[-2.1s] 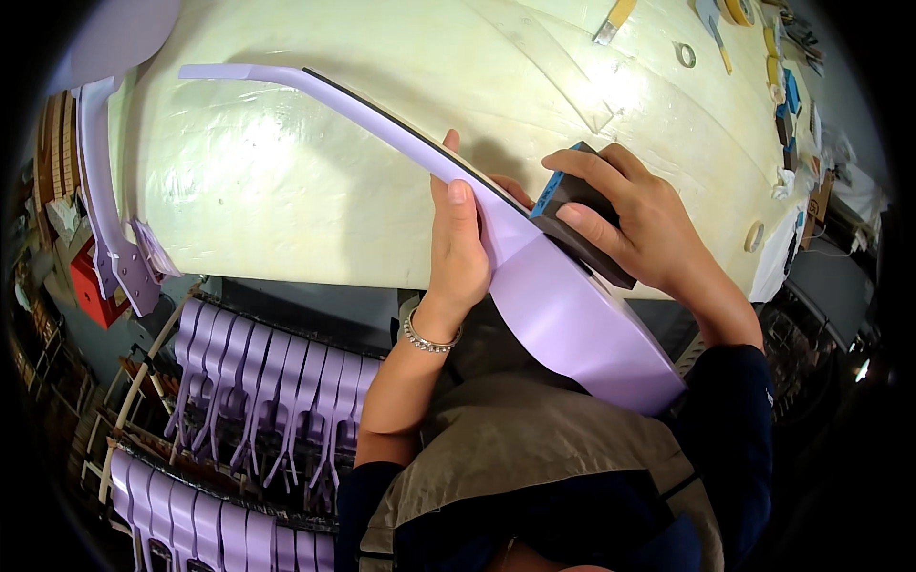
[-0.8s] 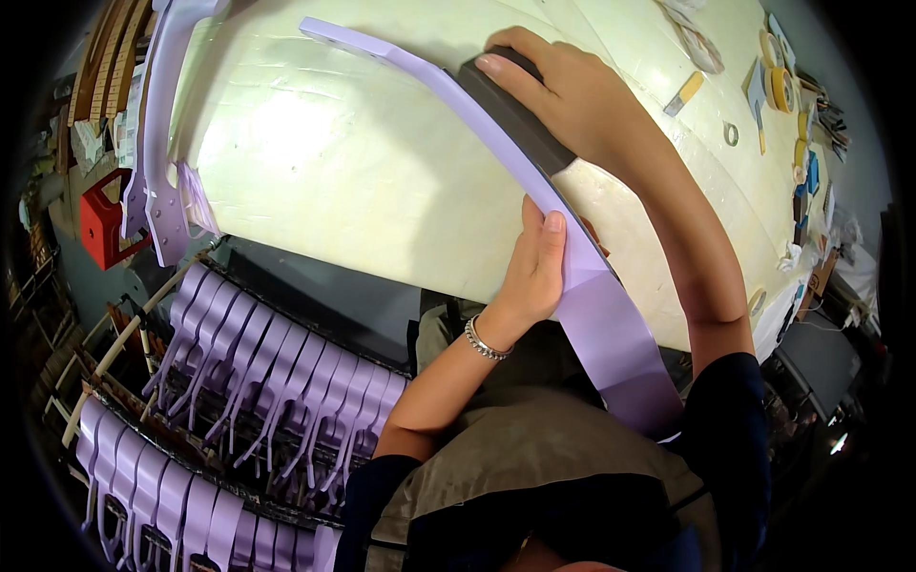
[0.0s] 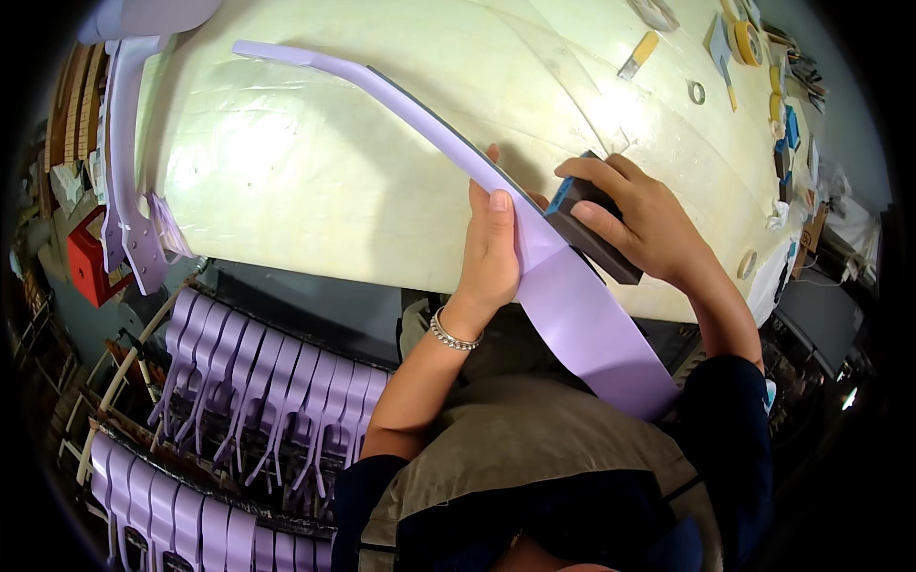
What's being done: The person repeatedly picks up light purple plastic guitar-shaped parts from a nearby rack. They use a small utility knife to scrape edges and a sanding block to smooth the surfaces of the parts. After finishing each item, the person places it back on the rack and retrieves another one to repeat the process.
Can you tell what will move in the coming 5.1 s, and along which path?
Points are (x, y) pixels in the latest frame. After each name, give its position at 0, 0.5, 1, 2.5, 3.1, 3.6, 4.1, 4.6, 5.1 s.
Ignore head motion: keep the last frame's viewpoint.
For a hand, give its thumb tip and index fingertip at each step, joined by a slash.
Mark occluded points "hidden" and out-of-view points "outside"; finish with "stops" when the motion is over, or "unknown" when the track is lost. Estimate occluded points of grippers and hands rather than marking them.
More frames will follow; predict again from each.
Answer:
light purple ukulele: (558, 286) (561, 287) (641, 33) (548, 123) (542, 110) (544, 119) (529, 113) (561, 116) (550, 115)
dark sanding block with blue end: (591, 222) (511, 30) (793, 214) (589, 171) (584, 142) (630, 245) (618, 235) (664, 230) (664, 230)
yellow-handled utility knife: (638, 54) (638, 54) (638, 54) (638, 54) (638, 54) (638, 54) (638, 54) (638, 54) (664, 92)
left hand: (496, 192)/(494, 156) (557, 199)/(510, 149) (733, 179)/(755, 166) (618, 19)/(576, 21) (620, 13)/(575, 18) (602, 2)/(572, 17) outside (610, 9)/(566, 15) (615, 11)/(572, 20)
right hand: (576, 198)/(566, 169) outside (821, 222)/(797, 181) (588, 167)/(595, 130) (575, 121)/(583, 85) (619, 238)/(619, 202) (611, 230)/(610, 196) (650, 101)/(654, 117) (637, 91)/(632, 97)

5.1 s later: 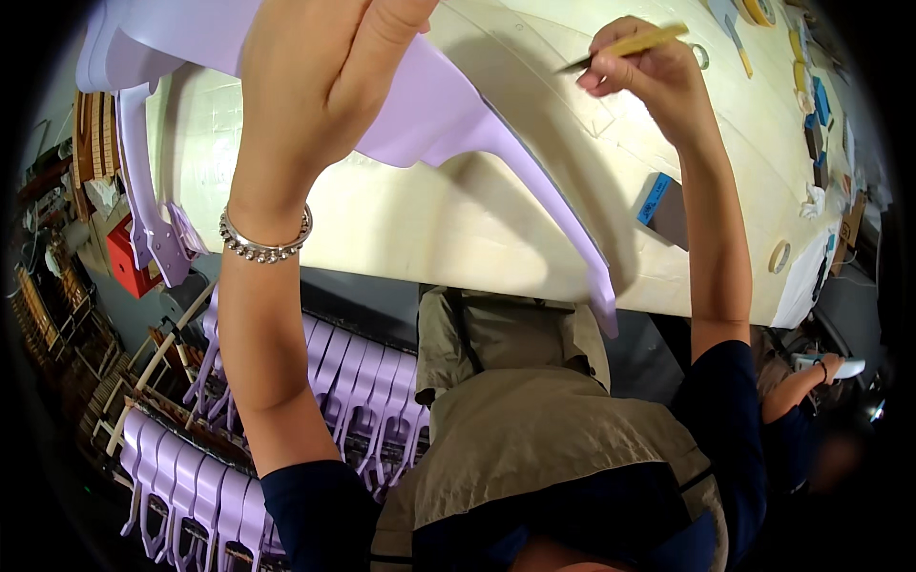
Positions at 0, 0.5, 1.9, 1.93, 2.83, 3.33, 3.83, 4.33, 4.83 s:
light purple ukulele: (415, 103) (429, 107) (421, 108) (421, 108) (399, 85) (386, 102) (369, 109) (395, 76) (277, 235)
yellow-handled utility knife: (625, 47) (571, 94) (604, 153) (602, 149) (626, 60) stops
left hand: outside outside outside outside (501, 199)/(534, 161) (503, 153)/(507, 126) (533, 163)/(512, 118) (554, 268)/(548, 224) (412, 291)/(404, 289)
right hand: (593, 53)/(593, 61) (521, 112)/(514, 100) (569, 169)/(562, 153) (563, 165)/(555, 149) (571, 256)/(578, 190) (562, 255)/(561, 204) (561, 257)/(560, 206) (580, 287)/(575, 229) (608, 348)/(529, 298)

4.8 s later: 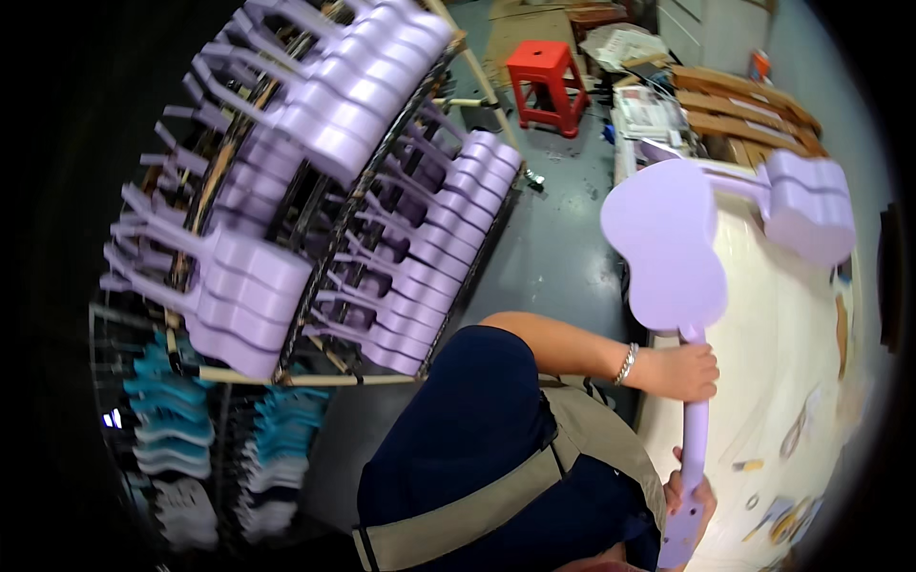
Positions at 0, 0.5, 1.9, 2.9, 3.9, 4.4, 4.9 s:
light purple ukulele: (678, 286) (361, 235) (247, 250) (250, 251) hidden hidden hidden
light purple ukulele: (315, 132) (315, 132) (315, 132) (456, 232) (655, 336) (675, 306) (685, 319)
left hand: (695, 386)/(698, 382) (346, 167)/(335, 164) (176, 188)/(153, 197) (289, 138)/(314, 130) (726, 293)/(734, 275) (733, 241)/(739, 238) (742, 260)/(749, 261)
right hand: (700, 483)/(682, 446) (637, 272)/(611, 267) (617, 264)/(602, 260) (633, 323)/(614, 309) (681, 493)/(690, 449) (689, 507)/(707, 463) (685, 515)/(697, 469)

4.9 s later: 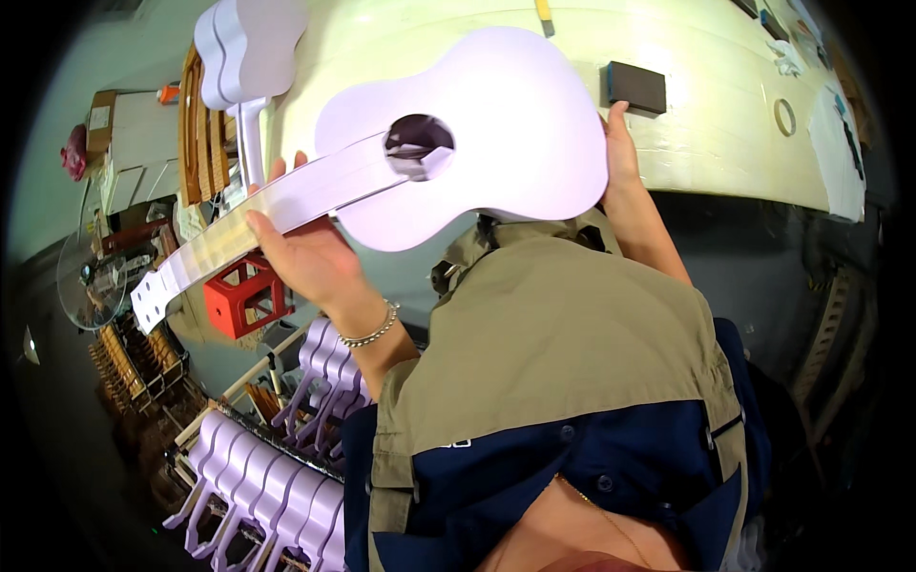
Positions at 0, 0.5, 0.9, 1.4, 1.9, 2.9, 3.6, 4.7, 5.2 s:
light purple ukulele: (401, 157) (451, 151) (468, 153) (400, 203) (428, 220) (400, 215) (485, 124) (397, 167) (380, 163)
left hand: (244, 218)/(258, 182) (267, 213)/(272, 158) (301, 309)/(281, 164) (261, 290)/(270, 245) (351, 244)/(368, 225) (280, 245)/(259, 230) (380, 125)/(341, 68) (268, 206)/(289, 176) (260, 217)/(281, 185)
right hand: (624, 99)/(560, 98) (618, 108)/(569, 110) (582, 131)/(576, 103) (543, 159)/(548, 95) (489, 266)/(455, 118) (518, 176)/(529, 76) (500, 174)/(512, 59) (605, 114)/(551, 103) (646, 114)/(571, 87)

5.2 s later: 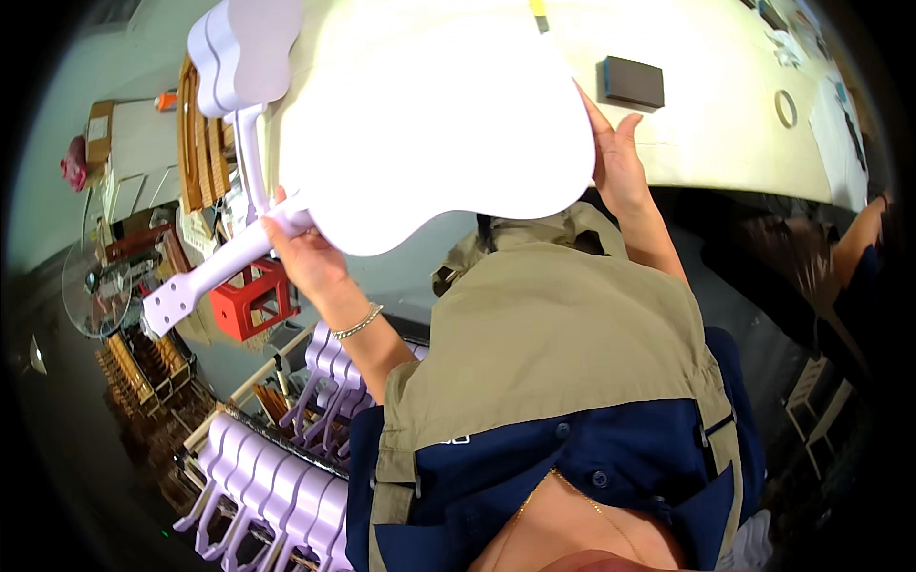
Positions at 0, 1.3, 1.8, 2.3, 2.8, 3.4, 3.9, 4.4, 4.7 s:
light purple ukulele: (379, 164) (420, 168) (478, 126) (487, 115) (290, 209) (242, 254) (389, 158) (391, 130) (363, 80)
left hand: (260, 225)/(280, 191) (272, 229)/(289, 178) (303, 174)/(295, 133) (293, 187)/(306, 130) (228, 160)/(222, 140) (170, 308)/(155, 208) (154, 334)/(168, 269) (129, 256)/(137, 159) outside
right hand: (643, 111)/(567, 85) (595, 165)/(594, 125) (601, 136)/(596, 105) (588, 127)/(568, 112) (583, 106)/(546, 133) (553, 108)/(516, 136) (552, 118)/(497, 120) (548, 116)/(514, 110) (500, 74)/outside

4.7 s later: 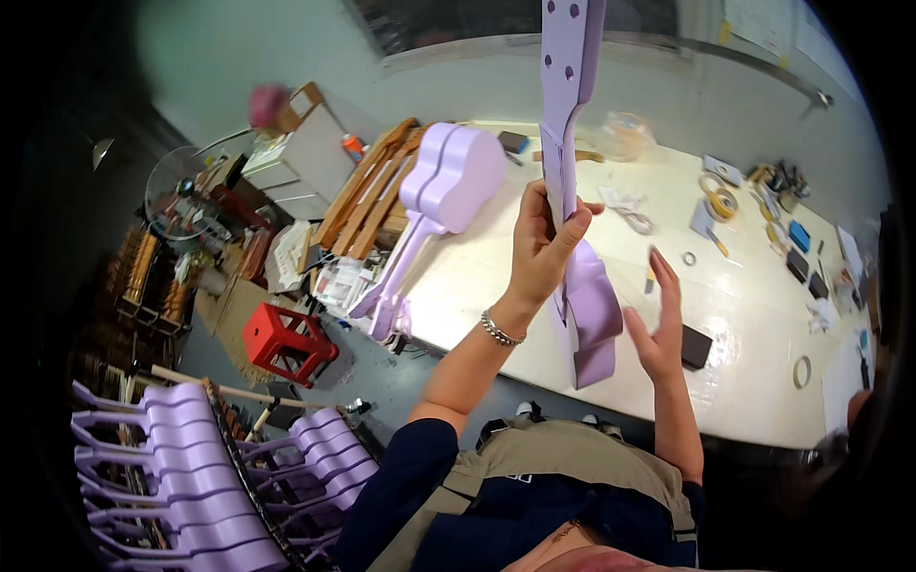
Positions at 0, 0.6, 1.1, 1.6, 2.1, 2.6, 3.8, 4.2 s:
light purple ukulele: (584, 286) (583, 298) (578, 291) (571, 294) (596, 269) (600, 293) (590, 357) (606, 369)
thin purple masking tape strip: hidden hidden (546, 159) (544, 210) (538, 343) (460, 291) (409, 308) hidden
left hand: (580, 213)/(572, 186) (585, 174)/(553, 154) (550, 163)/(536, 159) (542, 221)/(531, 218) (451, 376)/(453, 374) (264, 334)/(262, 339) (418, 313)/(412, 308) (489, 306)/(482, 304)
right hand: (624, 313)/(651, 258) (549, 250)/(573, 203) (539, 245)/(565, 197) (574, 230)/(568, 179) (605, 174)/(608, 150) (647, 255)/(611, 218) (581, 315)/(583, 294) (576, 332)/(569, 323)

